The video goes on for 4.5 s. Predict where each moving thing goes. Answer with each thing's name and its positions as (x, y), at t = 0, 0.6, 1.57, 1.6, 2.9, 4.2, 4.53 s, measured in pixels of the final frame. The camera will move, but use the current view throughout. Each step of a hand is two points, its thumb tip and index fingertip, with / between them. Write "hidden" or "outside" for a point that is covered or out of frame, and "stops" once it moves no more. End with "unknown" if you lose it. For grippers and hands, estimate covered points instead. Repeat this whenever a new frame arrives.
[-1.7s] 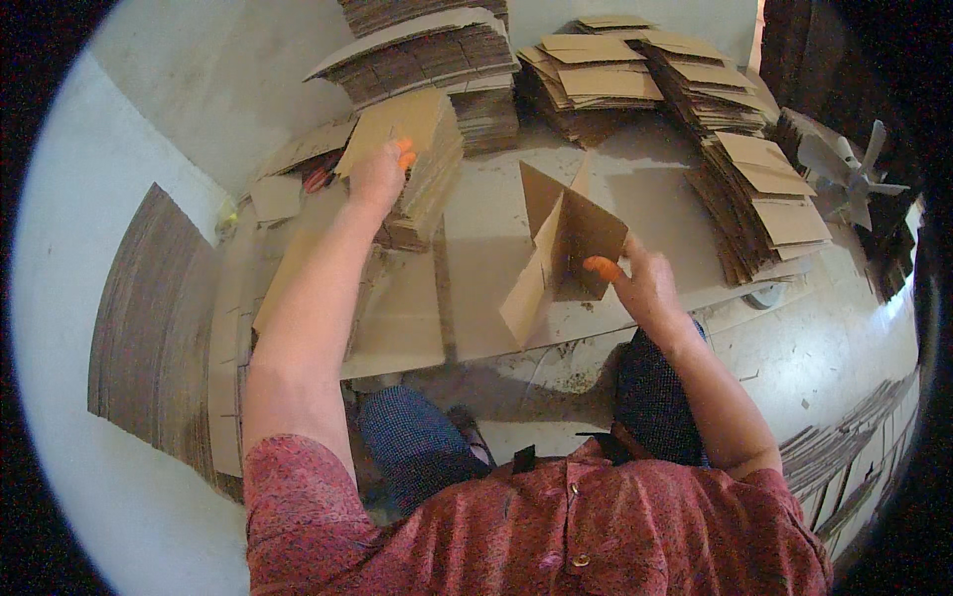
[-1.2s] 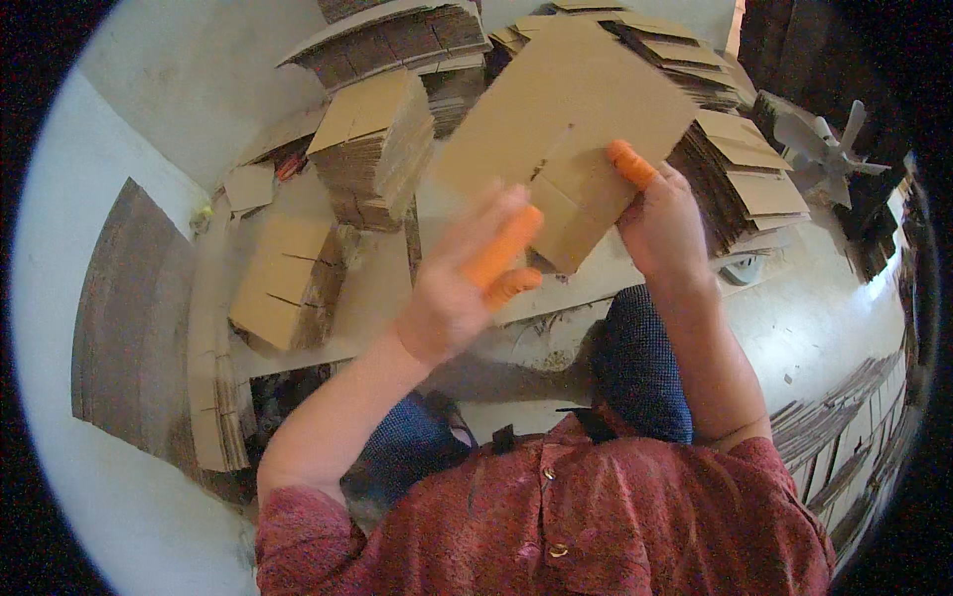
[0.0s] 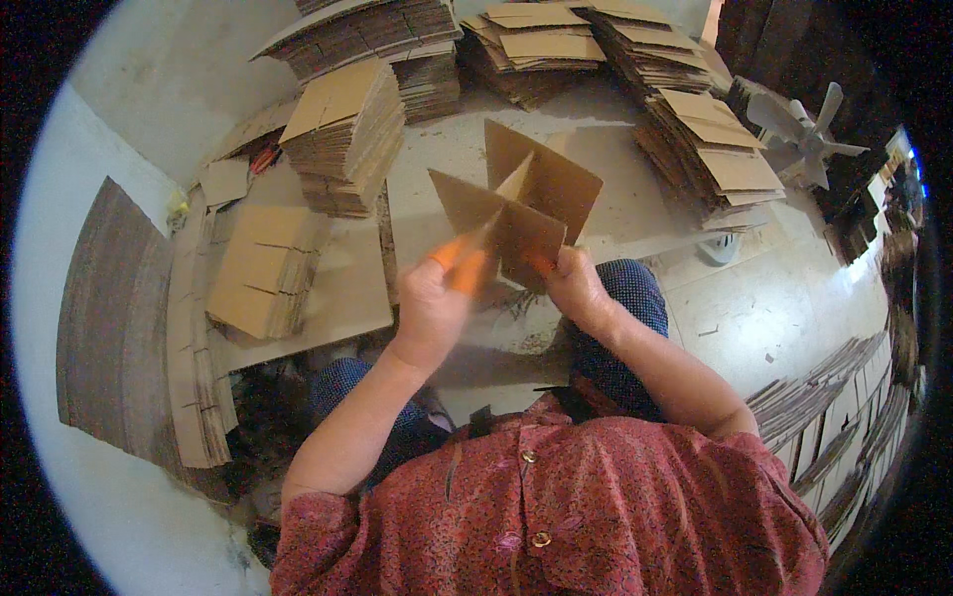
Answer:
double-slot cardboard sheet: (502, 209) (537, 198) hidden hidden hidden hidden hidden
single-slot cardboard sheet: (499, 226) (524, 188) (740, 169) stops
single-slot cardboard sheet: (334, 97) (334, 97) (337, 92) (335, 89) (431, 172) (505, 170) (505, 170)
double-slot cardboard sheet: (256, 268) (256, 268) hidden hidden (323, 273) (489, 207) (489, 207)
single-slot cardboard sheet: hidden hidden hidden hidden (321, 105) (334, 96) (497, 115)
left hand: (481, 259)/(472, 234) (548, 252)/(534, 207) (333, 120)/(330, 115) (336, 118)/(333, 110) (350, 240)/(351, 242) (324, 119)/(320, 117) (444, 165)/(454, 133)
right hand: (529, 257)/(528, 254) (547, 226)/(537, 202) (658, 163)/(664, 128) (639, 168)/(646, 136) (477, 220)/(486, 236) (560, 153)/(573, 124) (556, 104)/(537, 105)

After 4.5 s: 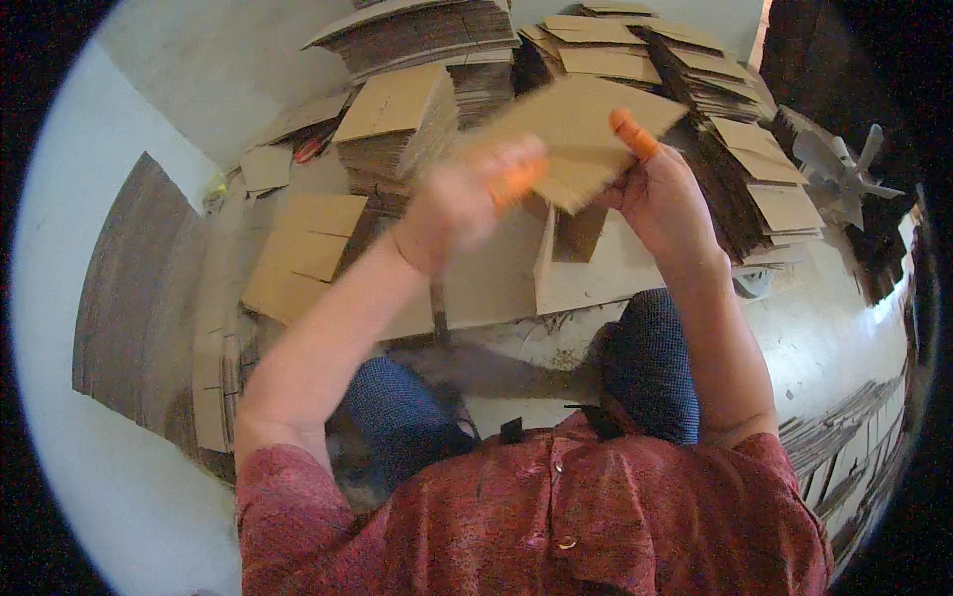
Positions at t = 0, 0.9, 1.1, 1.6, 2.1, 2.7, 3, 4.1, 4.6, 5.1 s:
single-slot cardboard sheet: (578, 231) hidden hidden hidden (602, 186) (611, 195) (602, 202) hidden hidden hidden
double-slot cardboard sheet: (545, 253) (533, 265) (534, 263) (542, 257) (542, 267) (569, 216) (594, 224) hidden hidden hidden
single-slot cardboard sheet: (573, 137) (637, 138) (644, 142) (641, 156) (581, 216) (564, 247) (587, 207) (792, 206) stops
single-slot cardboard sheet: (390, 100) (390, 100) (390, 100) (390, 100) (390, 100) (390, 100) (390, 100) (392, 95) (557, 197) (518, 185)
double-slot cardboard sheet: (302, 253) (302, 253) (302, 253) (302, 253) (302, 253) (302, 253) (302, 253) (302, 253) (302, 253) (351, 268)
left hand: (508, 180)/(522, 148) (513, 285)/(510, 274) (515, 287)/(512, 276) (520, 287)/(522, 274) (520, 283)/(519, 270) (481, 244)/(501, 218) (607, 277)/(597, 224) (387, 115)/(387, 107) (408, 264)/(388, 230) (371, 250)/(368, 257)
right hand: (625, 130)/(605, 128) (647, 210)/(640, 196) (647, 212)/(639, 202) (644, 229)/(639, 209) (602, 265)/(600, 260) (661, 245)/(671, 211) (611, 243)/(596, 226) (683, 180)/(691, 159) (580, 227)/(574, 230) (555, 248)/(547, 230)

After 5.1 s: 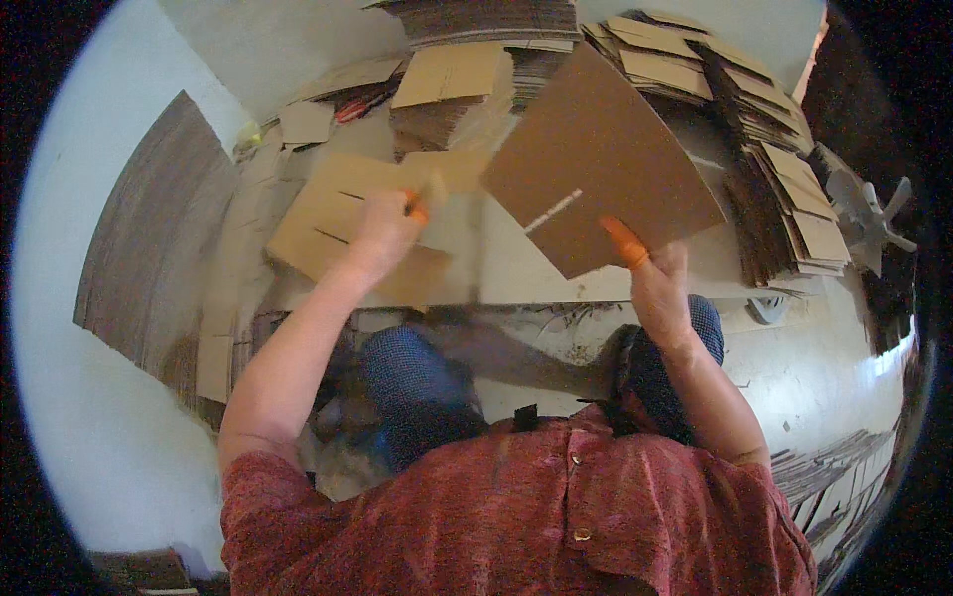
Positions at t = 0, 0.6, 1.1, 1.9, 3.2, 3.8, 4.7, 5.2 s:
single-slot cardboard sheet: (596, 164) (603, 206) (621, 193) hidden hidden hidden (690, 211) (695, 203)
double-slot cardboard sheet: (417, 216) (561, 242) (577, 211) (577, 211) (577, 211) (598, 236) (635, 253) (666, 211)
single-slot cardboard sheet: hidden hidden hidden hidden (655, 169) (703, 131) (639, 219) (657, 249)
single-slot cardboard sheet: (447, 73) (447, 73) (450, 54) (594, 188) (607, 92) (534, 216) stops
left hand: (419, 210)/(413, 217) (499, 140)/(481, 116) (450, 72)/(447, 64) (547, 263)/(573, 232) (527, 153)/(535, 128) (580, 258)/(568, 239) (599, 277)/(594, 268) (625, 270)/(630, 230)
right hand: (614, 232)/(608, 215) (615, 239)/(623, 252) (675, 198)/(685, 177) (679, 145)/(654, 141) (700, 193)/(687, 175) (704, 210)/(700, 191) (663, 283)/(663, 271) (710, 229)/(751, 190)

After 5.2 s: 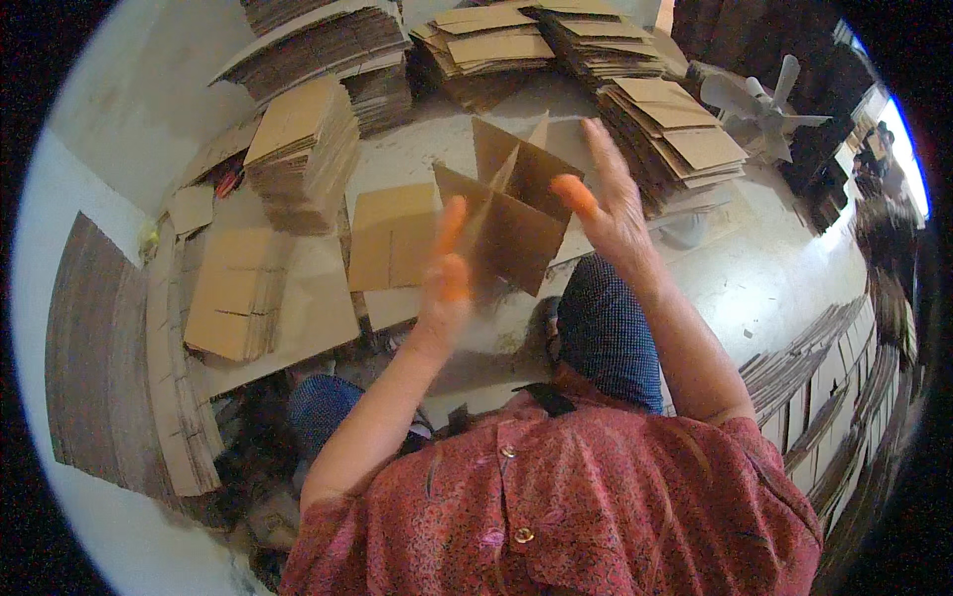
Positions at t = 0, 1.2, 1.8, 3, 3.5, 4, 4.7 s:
single-slot cardboard sheet: (393, 235) (415, 243) (471, 223) (457, 225) (469, 181) (457, 187) hidden
double-slot cardboard sheet: (229, 291) (229, 291) (226, 294) (414, 264) (432, 216) (421, 213) (418, 253)
single-slot cardboard sheet: (292, 119) (292, 119) (292, 119) (292, 119) (301, 118) (371, 80) (464, 135)
left hand: (468, 260)/(475, 217) (433, 304)/(428, 283) (266, 290)/(236, 280) (383, 196)/(372, 191) (317, 151)/(305, 134) (357, 139)/(350, 107) (408, 251)/(407, 241)
right hand: (551, 186)/(590, 131) (563, 187)/(568, 173) (501, 252)/(513, 256) (479, 240)/(502, 250) (491, 205)/(500, 202) (494, 103)/(473, 108) (490, 198)/(485, 198)

